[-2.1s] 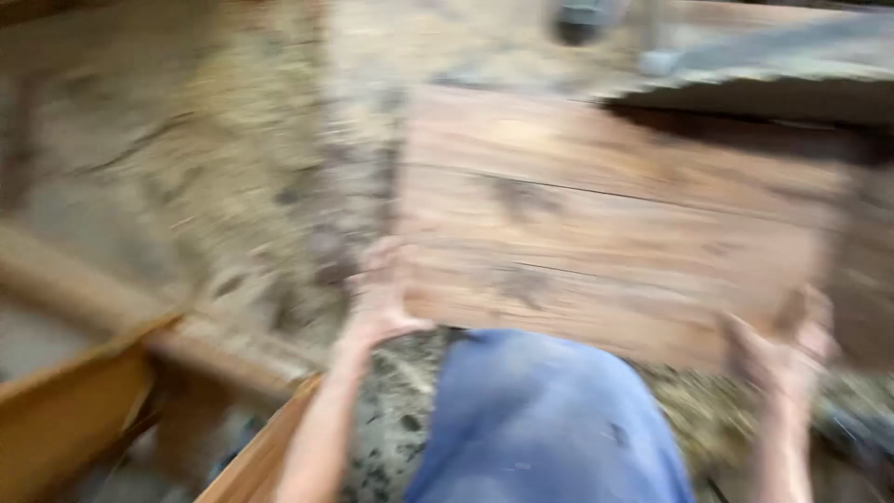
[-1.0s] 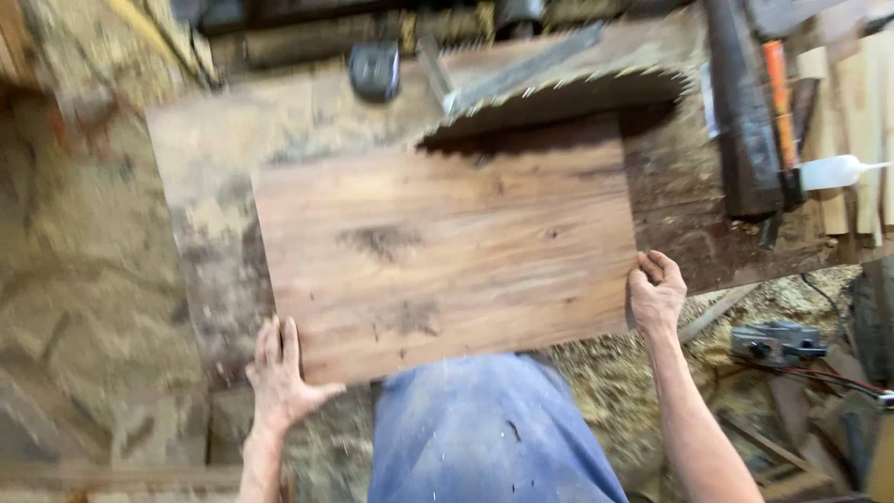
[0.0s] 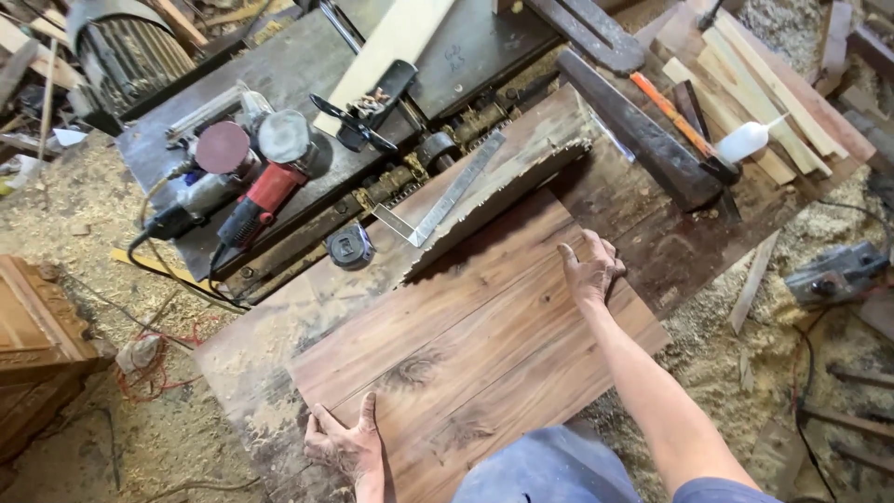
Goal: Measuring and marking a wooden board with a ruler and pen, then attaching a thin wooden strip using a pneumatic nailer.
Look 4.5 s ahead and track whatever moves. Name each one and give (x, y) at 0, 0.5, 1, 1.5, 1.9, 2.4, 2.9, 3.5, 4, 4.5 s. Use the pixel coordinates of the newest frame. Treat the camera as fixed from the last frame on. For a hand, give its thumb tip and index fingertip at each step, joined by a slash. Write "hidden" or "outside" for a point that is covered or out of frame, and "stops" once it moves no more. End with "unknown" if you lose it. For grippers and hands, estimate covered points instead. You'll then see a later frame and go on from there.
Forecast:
wooden board panel: (478, 363) (486, 353) (498, 330) (494, 332) (493, 333) (492, 327) (485, 338) (497, 330) (487, 338) (485, 341)
left hand: (376, 393)/(315, 407) (372, 389)/(318, 392) (394, 350)/(335, 322) (382, 354)/(334, 323) (526, 474)/(494, 407) (504, 457)/(492, 416) (510, 456)/(497, 416) (363, 390)/(321, 396) (350, 393)/(317, 400) (354, 387)/(320, 399)
right hand: (559, 245)/(583, 231) (550, 252)/(578, 229) (563, 430)/(514, 377) (562, 426)/(518, 378) (554, 434)/(512, 373) (575, 403)/(563, 352) (605, 309)/(619, 273) (604, 295)/(619, 262) (599, 289)/(632, 258) (600, 284)/(632, 256)

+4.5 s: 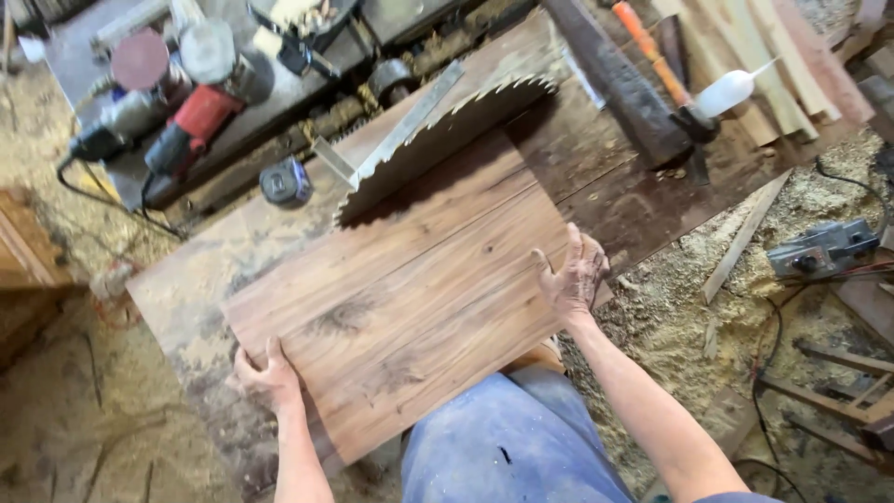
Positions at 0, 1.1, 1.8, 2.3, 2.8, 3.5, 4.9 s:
steel try square ruler: (398, 134) (398, 134) (398, 134) (399, 146) (425, 126) (91, 217) (251, 349)
blue and white pen: (584, 80) (565, 112) (524, 191) (495, 248) (495, 248) (505, 244) (260, 318)
left hand: (277, 338)/(241, 347) (515, 314)/(504, 296) (751, 249)/(771, 335) (305, 161)/(320, 142) (373, 139)/(376, 121) (16, 267)/(10, 270) (197, 361)/(198, 352)
right hand: (534, 250)/(571, 223) (566, 143)/(573, 129) (674, 205)/(661, 190) (504, 250)/(500, 226) (502, 250)/(501, 226) (512, 246)/(507, 225) (251, 309)/(254, 312)

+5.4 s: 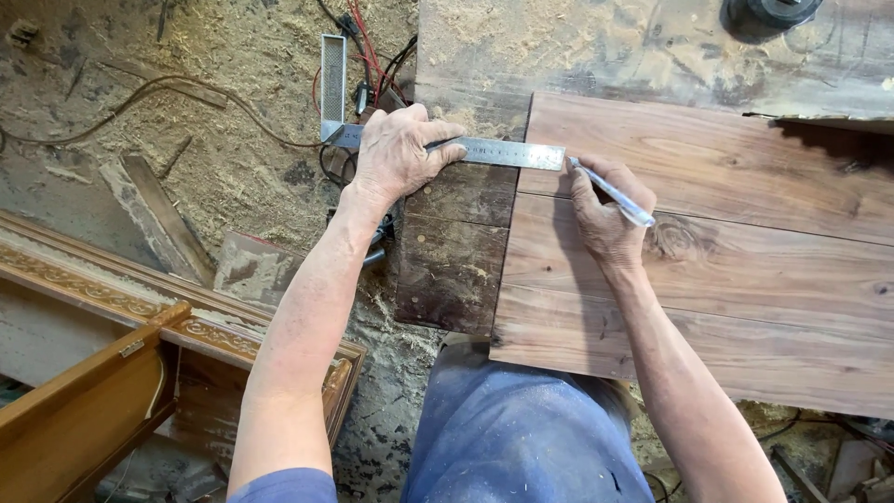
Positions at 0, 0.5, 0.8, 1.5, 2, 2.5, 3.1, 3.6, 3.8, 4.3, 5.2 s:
steel try square ruler: (433, 145) (434, 146) (456, 197) (568, 171) (578, 167) (617, 185) (582, 215) (581, 158) (581, 160) (571, 163) (572, 167)
blue and white pen: (612, 193) (601, 201) (588, 292) (616, 293) (624, 285) (688, 156) (617, 90) (576, 250) (576, 254) (570, 259) (569, 260)
left hand: (462, 148)/(462, 133) (463, 149)/(460, 135) (492, 200)/(477, 189) (549, 107)/(558, 72) (579, 84)/(598, 64) (639, 75)/(665, 77) (644, 85)/(657, 50) (567, 258)/(570, 238) (564, 260)/(568, 245) (562, 261)/(568, 246) (569, 267)/(565, 249)
right hand: (575, 169)/(578, 155) (568, 172)/(566, 161) (550, 227)/(548, 214) (591, 256)/(581, 248) (605, 263)/(590, 236) (687, 83)/(679, 42) (613, 77)/(650, 14) (617, 42)/(640, 57) (622, 80)/(625, 68) (628, 102)/(610, 68) (626, 107)/(611, 74)

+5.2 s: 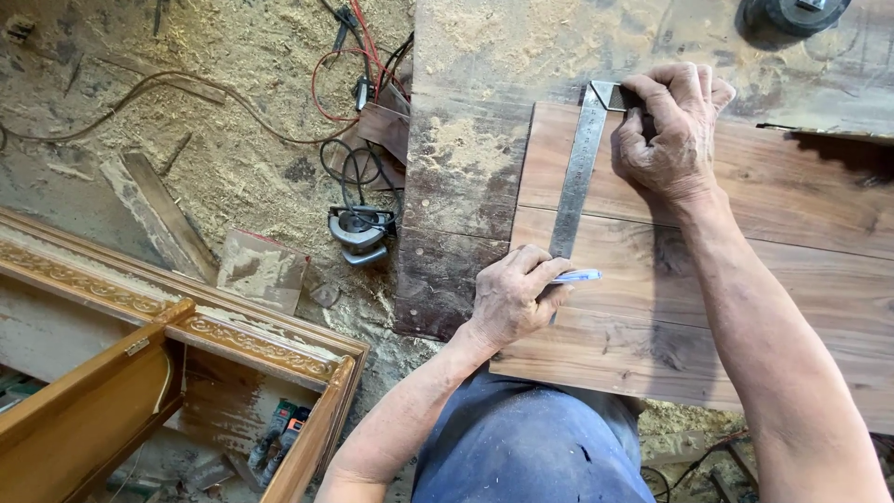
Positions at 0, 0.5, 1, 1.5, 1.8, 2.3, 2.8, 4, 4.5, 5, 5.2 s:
steel try square ruler: (577, 179) (575, 184) (577, 186) (577, 188) (577, 188) (578, 183) (574, 187) (573, 186) (605, 153) (582, 296) (558, 312)
blue and white pen: (573, 277) (485, 186) (548, 121) (546, 298) (571, 97) (538, 303) (525, 354) (528, 367) (445, 355) (415, 384) (439, 422)
left hand: (573, 284)/(569, 266) (489, 197)/(488, 163) (567, 125)/(571, 103) (546, 289)/(556, 287) (576, 113)/(581, 138) (538, 308)/(548, 303) (529, 360)/(538, 347) (539, 370)/(539, 358) (457, 358)/(457, 340) (429, 380)/(431, 370) (450, 418)/(453, 409)
right hand: (635, 119)/(619, 84) (576, 159)/(623, 84) (575, 161)/(624, 86) (574, 162)/(623, 86) (573, 158)/(626, 86) (572, 159)/(623, 87) (573, 157)/(622, 89) (580, 160)/(618, 85) (693, 119)/(713, 113) (572, 409)/(576, 412) (546, 409)/(555, 412)

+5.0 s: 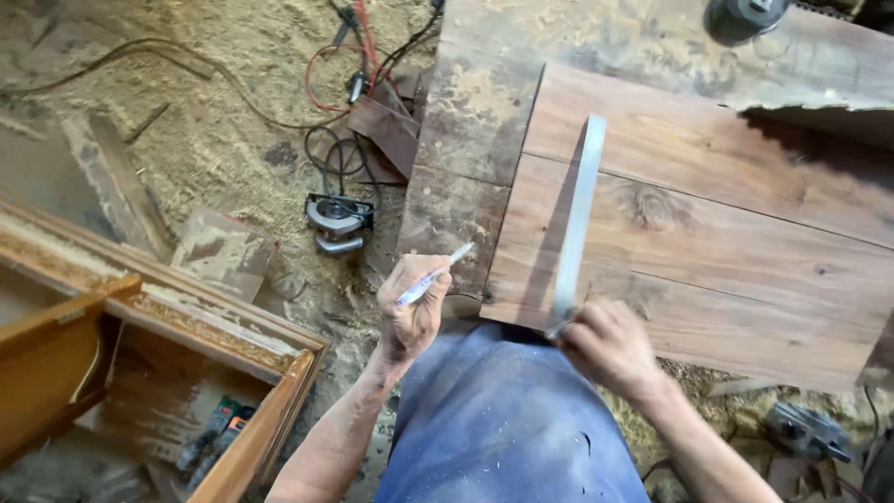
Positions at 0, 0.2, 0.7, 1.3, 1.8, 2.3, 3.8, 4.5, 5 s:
steel try square ruler: (577, 231) (552, 250) (546, 245) (546, 242) (544, 239) (551, 248) (891, 269) (840, 242) (840, 247)
blue and white pen: (433, 275) (448, 322) (457, 356) (479, 344) (515, 313) (471, 359) outside outside outside
left hand: (447, 271)/(449, 264) (459, 317)/(462, 311) (464, 354)/(466, 346) (490, 339)/(491, 329) (526, 311)/(532, 299) (492, 354)/(493, 358) (859, 286)/(878, 267) (807, 253)/(836, 246) (807, 254)/(841, 246)
right hand: (562, 336)/(567, 337) (535, 344)/(545, 344) (529, 345)/(533, 333) (526, 344)/(530, 332) (523, 346)/(530, 332) (537, 354)/(544, 351) outside outside outside

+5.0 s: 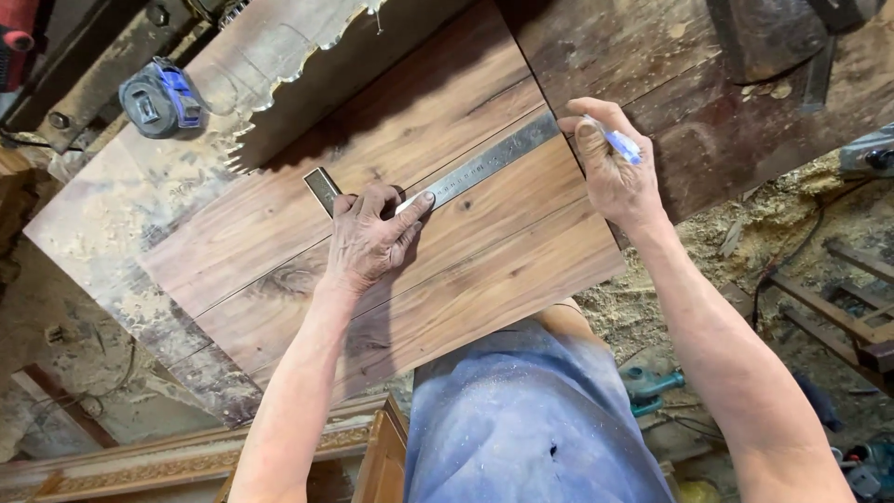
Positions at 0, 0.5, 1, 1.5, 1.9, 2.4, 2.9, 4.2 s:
steel try square ruler: (440, 191) (442, 187) (447, 188) (448, 193) (448, 193) (447, 193) (457, 228) (479, 135)
blue and white pen: (615, 141) (620, 101) (625, 83) (589, 101) (578, 116) (577, 116) (607, 158) (542, 247)
left hand: (418, 225)/(430, 198) (414, 213)/(430, 197) (408, 217)/(429, 193) (413, 231)/(429, 195) (406, 224)/(428, 199) (408, 224)/(429, 199) (414, 269)/(434, 233) (417, 85)/(438, 75)
right hand: (582, 116)/(570, 103) (587, 94)/(568, 86) (605, 80)/(580, 62) (543, 114)/(545, 110) (535, 124)/(529, 122) (541, 127)/(528, 122) (575, 148)/(568, 150) (518, 234)/(526, 239)

